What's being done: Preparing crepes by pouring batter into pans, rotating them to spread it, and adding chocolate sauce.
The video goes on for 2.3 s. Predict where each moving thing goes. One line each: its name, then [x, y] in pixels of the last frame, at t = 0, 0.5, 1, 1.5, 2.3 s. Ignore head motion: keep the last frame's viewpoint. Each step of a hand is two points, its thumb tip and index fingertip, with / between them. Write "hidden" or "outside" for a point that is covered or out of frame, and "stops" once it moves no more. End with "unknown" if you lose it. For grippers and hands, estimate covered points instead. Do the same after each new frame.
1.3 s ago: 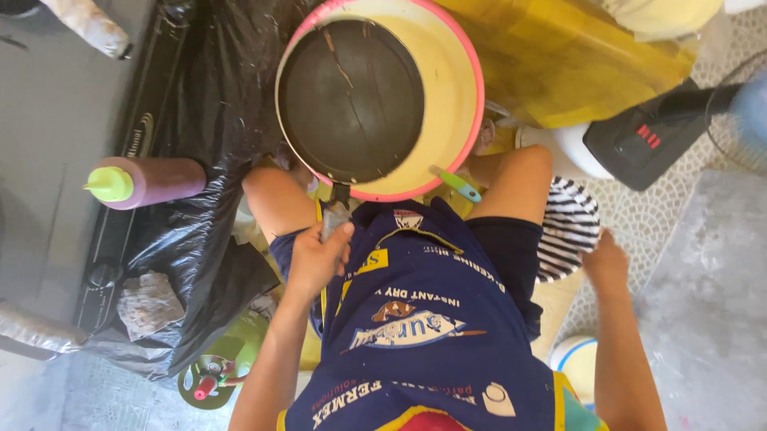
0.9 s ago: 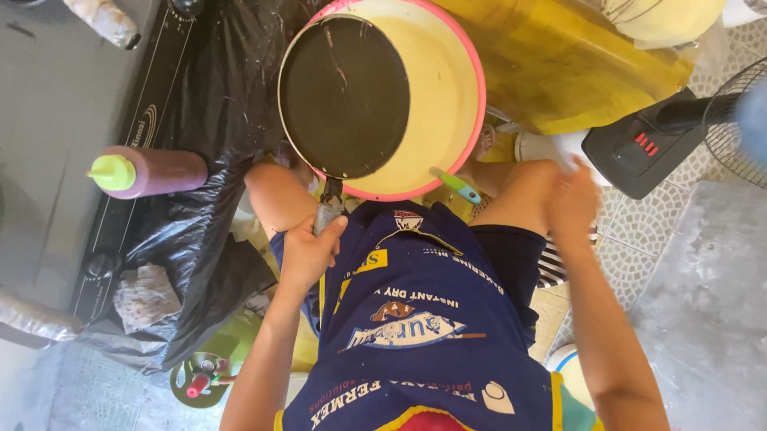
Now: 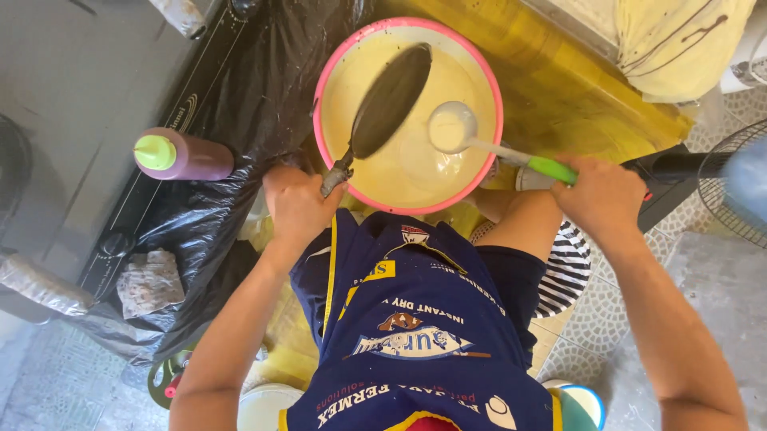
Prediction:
black frying pan with wrapped handle: [391, 101] [375, 84] [373, 65] [434, 105] [461, 115]
ladle with green handle: [497, 150] [476, 101] [469, 82] [483, 117] [521, 126]
left hand: [345, 185]/[319, 197] [347, 165]/[345, 190] [370, 191]/[377, 204] [392, 162]/[391, 190] [399, 210]/[391, 228]
right hand: [560, 182]/[556, 160] [553, 164]/[542, 135] [563, 160]/[544, 126] [541, 180]/[541, 149] [571, 201]/[580, 170]

